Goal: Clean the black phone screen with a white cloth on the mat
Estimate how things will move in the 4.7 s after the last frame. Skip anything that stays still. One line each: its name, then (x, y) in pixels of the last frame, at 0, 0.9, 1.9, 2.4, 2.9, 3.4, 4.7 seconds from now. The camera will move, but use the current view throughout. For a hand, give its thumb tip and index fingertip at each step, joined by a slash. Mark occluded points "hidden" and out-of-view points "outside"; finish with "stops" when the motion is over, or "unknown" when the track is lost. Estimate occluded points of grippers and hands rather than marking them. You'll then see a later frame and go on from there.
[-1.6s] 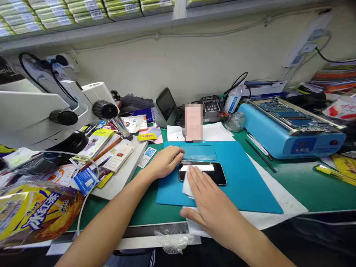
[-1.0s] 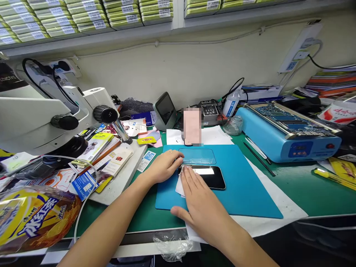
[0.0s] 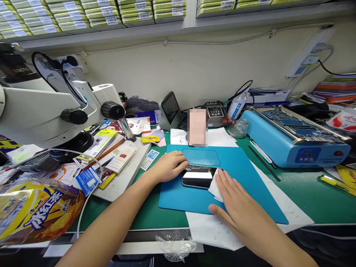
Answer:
white cleaning cloth: (215, 186) (185, 182) (208, 193) (187, 190) (194, 181) (211, 180) (221, 198)
right hand: (209, 206)/(213, 174) (172, 200)/(188, 170) (200, 216)/(207, 181) (177, 216)/(185, 178) (185, 203)/(193, 169) (204, 199)/(210, 169) (215, 224)/(219, 184)

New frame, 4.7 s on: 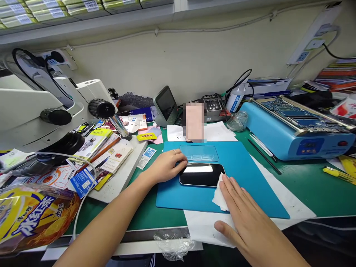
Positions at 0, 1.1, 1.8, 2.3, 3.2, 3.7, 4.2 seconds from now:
white cleaning cloth: (220, 194) (217, 186) (196, 180) (207, 188) (199, 176) (208, 185) (192, 192)
left hand: (186, 161)/(187, 164) (189, 164)/(187, 165) (187, 158)/(185, 165) (186, 156)/(188, 160) (185, 155)/(187, 159) (185, 155)/(187, 159) (183, 152)/(186, 158)
right hand: (214, 220)/(217, 180) (212, 206)/(214, 172) (188, 199)/(196, 168) (203, 211)/(204, 175) (190, 192)/(198, 164) (200, 201)/(204, 169) (191, 207)/(190, 177)

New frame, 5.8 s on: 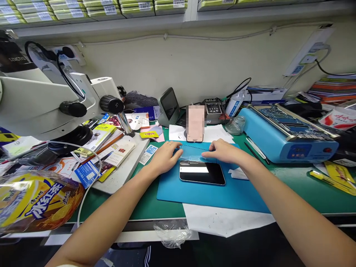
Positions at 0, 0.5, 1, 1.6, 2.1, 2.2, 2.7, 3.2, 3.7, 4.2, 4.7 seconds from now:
clear glass screen protector: (196, 152) (198, 152) (203, 162) (206, 171) (204, 173) stops
left hand: (181, 149)/(182, 146) (179, 142)/(182, 141) (188, 157)/(193, 157) (193, 182)/(198, 158) (189, 183)/(191, 161) (189, 183)/(191, 162) (187, 183)/(190, 161) stops
right hand: (201, 154)/(210, 153) (214, 149)/(211, 153) (223, 165)/(214, 164) (222, 182)/(217, 158) (219, 186)/(215, 164) (219, 187)/(214, 164) (218, 187)/(215, 166) (218, 187)/(213, 166) stops

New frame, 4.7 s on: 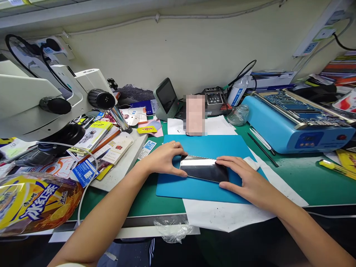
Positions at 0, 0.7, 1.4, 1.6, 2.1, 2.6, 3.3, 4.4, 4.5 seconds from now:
white cleaning cloth: (252, 162) (252, 162) (252, 162) (243, 166) (225, 170) (200, 165) (217, 169) (210, 167) (198, 164)
clear glass screen protector: (204, 168) (203, 168) (203, 169) (203, 169) (204, 168) (195, 167) (203, 168) (202, 168) (200, 166)
black smartphone: (204, 170) (204, 170) (203, 170) (203, 170) (204, 169) (196, 169) (203, 168) stops
right hand: (219, 181)/(214, 162) (219, 182)/(214, 162) (235, 171)/(229, 158) (246, 166)/(244, 157) (233, 169)/(228, 171) (204, 168)/(198, 171) (228, 173)/(219, 172) (217, 174)/(210, 169) (200, 175)/(198, 168)

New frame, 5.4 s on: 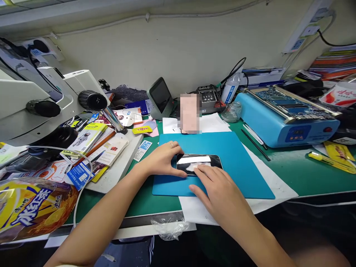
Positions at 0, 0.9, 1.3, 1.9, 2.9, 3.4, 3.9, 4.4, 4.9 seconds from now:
white cleaning cloth: (192, 168) (201, 168) (205, 162) (207, 172) (194, 170) (192, 171) (183, 167) (199, 166) (205, 171)
right hand: (192, 184)/(193, 170) (201, 182)/(203, 167) (201, 182)/(206, 163) (200, 187)/(207, 172) (188, 188)/(193, 168) (185, 189)/(189, 171) (178, 183)/(182, 167) (199, 187)/(199, 167) (204, 187)/(205, 168)

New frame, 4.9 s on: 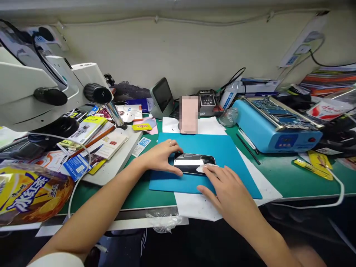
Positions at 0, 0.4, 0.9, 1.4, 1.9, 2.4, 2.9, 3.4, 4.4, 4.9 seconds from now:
white cleaning cloth: (201, 169) (183, 167) (191, 157) (202, 156) (232, 152) (219, 148) stops
clear glass screen protector: (195, 164) (192, 161) (188, 162) (190, 163) (197, 165) (196, 164) (194, 163) (194, 163) (194, 162) (195, 152)
left hand: (183, 177)/(184, 155) (181, 176)/(183, 155) (181, 175)/(183, 155) (182, 174)/(183, 155) (184, 175)/(185, 156) (181, 176)/(181, 155) (180, 174)/(181, 155) (180, 173)/(181, 156) (180, 173)/(180, 156) (182, 156)/(180, 156)
right hand: (198, 183)/(200, 167) (188, 180)/(188, 166) (194, 169)/(195, 158) (202, 166)/(202, 158) (230, 156)/(220, 156) (215, 176)/(207, 155) (215, 175)/(205, 160) (216, 174)/(205, 162) (217, 172)/(206, 158) (218, 158)/(210, 157)

